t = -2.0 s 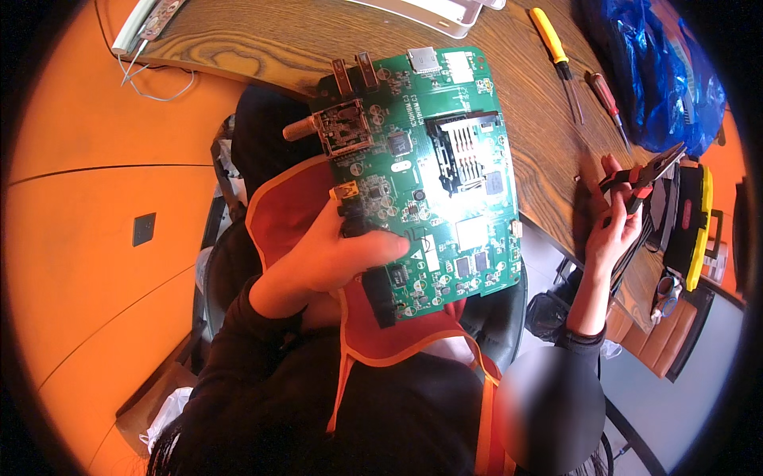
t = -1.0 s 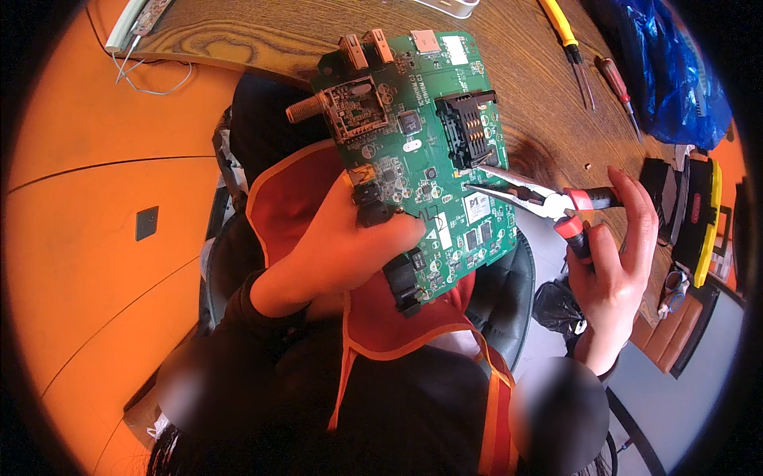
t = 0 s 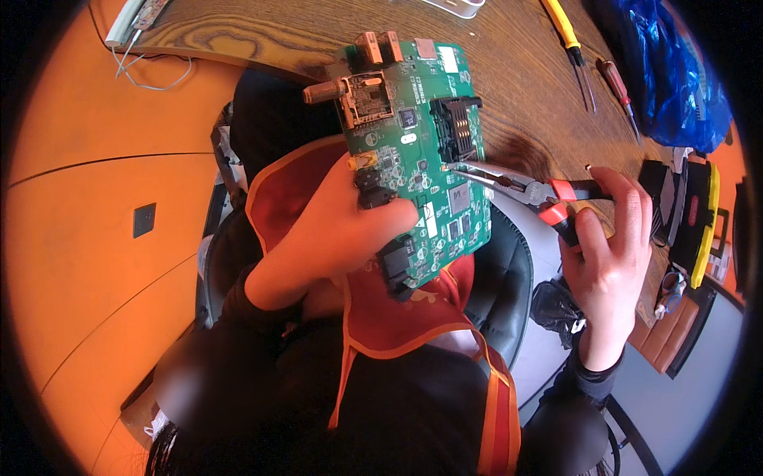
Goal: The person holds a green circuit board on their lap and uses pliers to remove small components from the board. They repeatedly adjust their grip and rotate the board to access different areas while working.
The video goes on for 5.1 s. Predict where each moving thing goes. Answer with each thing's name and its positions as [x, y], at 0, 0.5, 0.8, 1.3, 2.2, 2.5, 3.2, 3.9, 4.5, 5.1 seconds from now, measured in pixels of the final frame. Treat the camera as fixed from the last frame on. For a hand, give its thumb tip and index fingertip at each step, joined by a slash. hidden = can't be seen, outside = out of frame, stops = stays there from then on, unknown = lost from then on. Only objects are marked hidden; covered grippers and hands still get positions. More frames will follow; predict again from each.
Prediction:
green circuit board: [417, 161] [416, 169] [414, 165] [410, 160] [406, 164] [416, 155] [419, 128] [436, 146] [435, 147] [424, 136]
red and black needle-nose pliers: [548, 195] [541, 190] [534, 190] [527, 179] [522, 195] [562, 205] [537, 184] [539, 191] [533, 194] [527, 161]
left hand: [409, 208]/[428, 170] [408, 205]/[427, 158] [405, 206]/[427, 164] [404, 193]/[427, 155] [405, 198]/[421, 168] [396, 179]/[412, 138] [413, 162]/[422, 145] [426, 174]/[431, 159] [423, 179]/[430, 162] [414, 168]/[423, 152]
right hand: [579, 227]/[589, 218] [564, 215]/[587, 207] [556, 219]/[582, 208] [548, 211]/[569, 206] [522, 234]/[545, 227] [558, 239]/[582, 231] [542, 217]/[564, 210] [556, 218]/[566, 204] [548, 232]/[563, 222] [564, 202]/[576, 194]

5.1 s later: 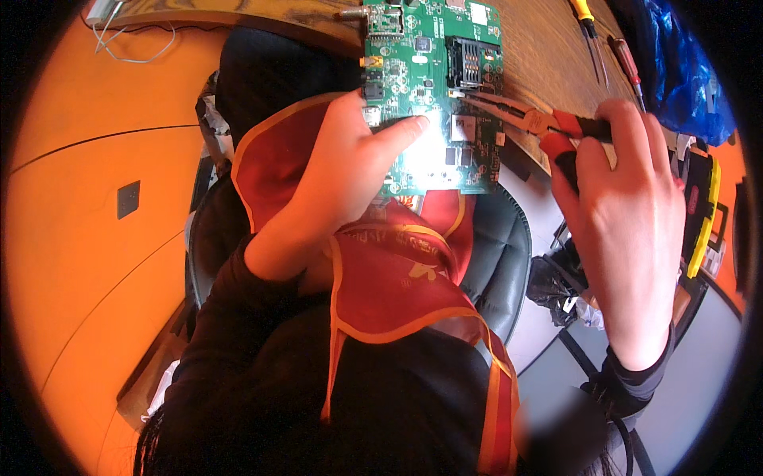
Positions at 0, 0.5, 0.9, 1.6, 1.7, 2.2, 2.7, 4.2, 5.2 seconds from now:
green circuit board: [434, 93] [428, 86] [432, 77] [450, 96] [451, 96] [451, 101] [451, 95] [475, 104] [462, 86]
red and black needle-nose pliers: [546, 125] [542, 111] [541, 99] [551, 126] [552, 129] [554, 143] [554, 139] [544, 180] [506, 176]
left hand: [423, 126]/[432, 110] [423, 116]/[431, 105] [428, 112]/[439, 95] [442, 131]/[450, 112] [440, 132]/[449, 112] [443, 137]/[452, 117] [440, 132]/[450, 112] [448, 136]/[461, 115] [446, 125]/[458, 97]
right hand: [584, 172]/[598, 164] [573, 149]/[598, 148] [569, 136]/[597, 133] [619, 178]/[611, 153] [616, 183]/[610, 156] [603, 186]/[605, 164] [589, 182]/[596, 165] [545, 223]/[557, 210] [500, 231]/[527, 222]

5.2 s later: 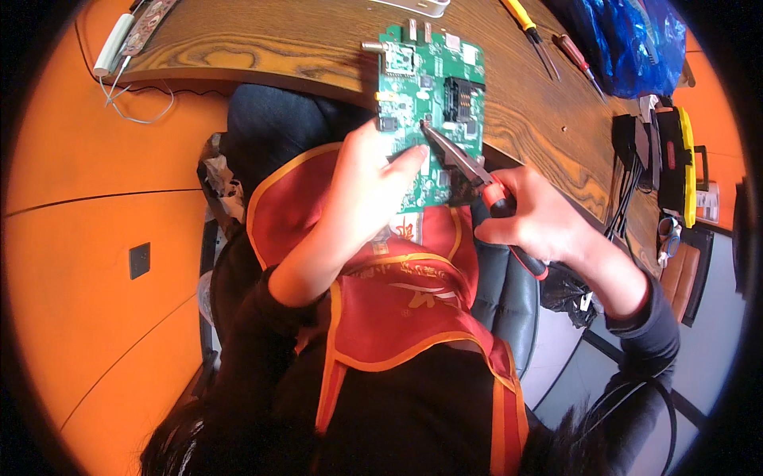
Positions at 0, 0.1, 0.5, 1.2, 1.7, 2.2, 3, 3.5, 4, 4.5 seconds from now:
green circuit board: [432, 117] [428, 116] [412, 116] [429, 120] [443, 109] [438, 106] [444, 99] [463, 104] [438, 37] [507, 2]
red and black needle-nose pliers: [484, 183] [494, 189] [563, 196] [544, 195] [560, 209] [603, 163] [592, 191] [561, 203] [592, 178] [628, 110]
left hand: [425, 152]/[430, 126] [423, 153]/[428, 129] [399, 151]/[395, 128] [407, 152]/[395, 125] [430, 147]/[421, 123] [434, 141]/[431, 121] [443, 138]/[433, 117] [460, 147]/[450, 123] [427, 77]/[420, 58] [495, 24]/[489, 4]
right hand: [490, 232]/[512, 218] [492, 236]/[516, 224] [564, 219]/[545, 217] [549, 221]/[518, 219] [562, 239]/[528, 228] [605, 185]/[577, 167] [574, 218]/[551, 197] [526, 214]/[520, 186] [574, 174]/[556, 166] [613, 102]/[602, 98]

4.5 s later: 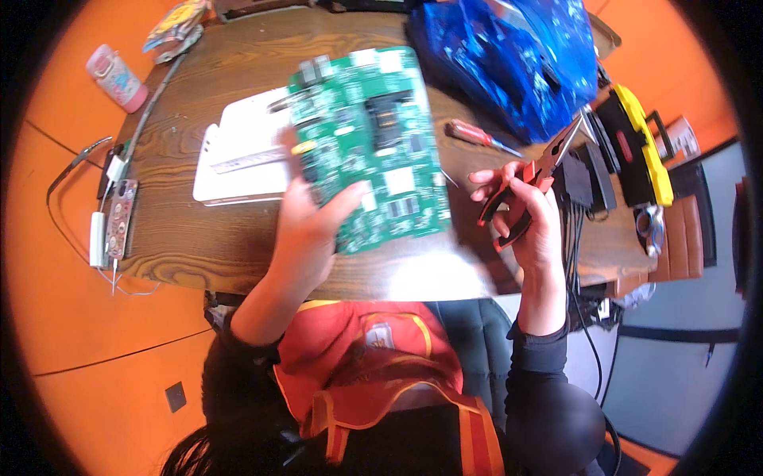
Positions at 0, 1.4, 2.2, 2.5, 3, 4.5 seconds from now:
green circuit board: [367, 149] [416, 126] [415, 128] [414, 138] stops
red and black needle-nose pliers: [536, 176] [512, 139] stops
left hand: [360, 189]/[353, 159] [365, 131]/[386, 115] [353, 116]/[390, 116] [348, 118]/[384, 126] [358, 133]/[384, 122] [371, 137]/[395, 123]
right hand: [517, 179]/[506, 179] [475, 143]/[475, 140] [481, 146]/[477, 143] stops

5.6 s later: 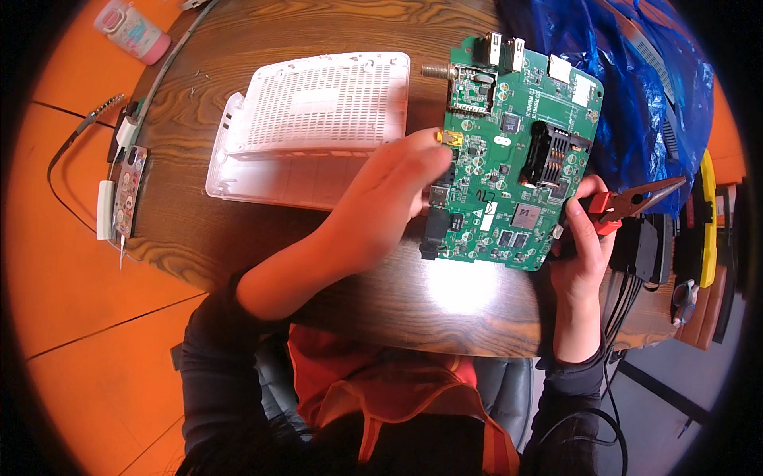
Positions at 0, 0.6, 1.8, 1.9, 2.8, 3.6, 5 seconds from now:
green circuit board: [515, 158] [510, 169] [516, 174] [517, 174] [504, 162] [510, 162] [501, 174]
red and black needle-nose pliers: [612, 207] [610, 203] [598, 196] [600, 197] [612, 218] stops
left hand: [450, 151]/[470, 159] [437, 121]/[477, 141] [452, 130]/[499, 151] [452, 130]/[500, 155] [403, 139]/[446, 134] [413, 143]/[459, 132] [421, 136]/[463, 137]

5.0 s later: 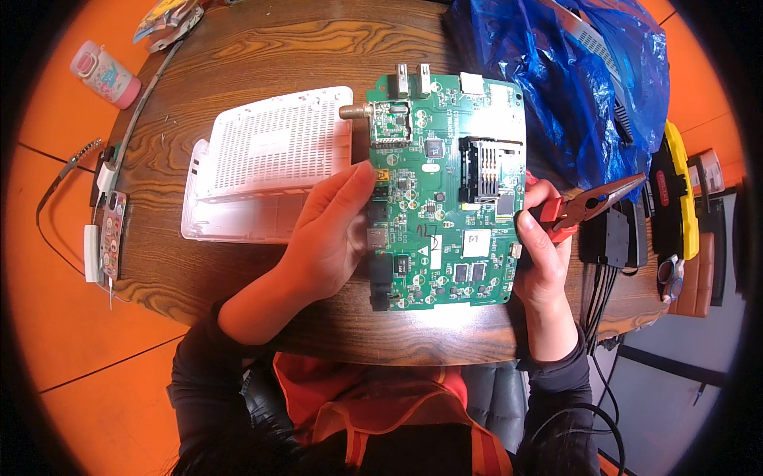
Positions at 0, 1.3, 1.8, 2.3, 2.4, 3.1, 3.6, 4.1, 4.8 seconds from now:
green circuit board: [444, 190] [446, 183] [442, 195] [448, 180] [443, 176] [411, 125] [421, 119] [500, 228] [480, 198]
red and black needle-nose pliers: [560, 215] [563, 218] [564, 218] [562, 214] [560, 211] [565, 217] [561, 209] [573, 168] [583, 187]
left hand: [360, 168]/[402, 162] [359, 166]/[401, 160] [359, 160]/[397, 164] [357, 162]/[404, 161] [348, 155]/[393, 157] [306, 128]/[359, 114] [318, 134]/[370, 113] [415, 244]/[454, 222] [418, 225]/[431, 185]
right hand: [519, 216]/[517, 203] [520, 219]/[518, 206] [519, 221]/[515, 207] [521, 215]/[518, 206] [522, 212]/[518, 202] [535, 213]/[523, 203] [533, 201]/[524, 199] [555, 162]/[536, 161] [559, 179]/[554, 170]

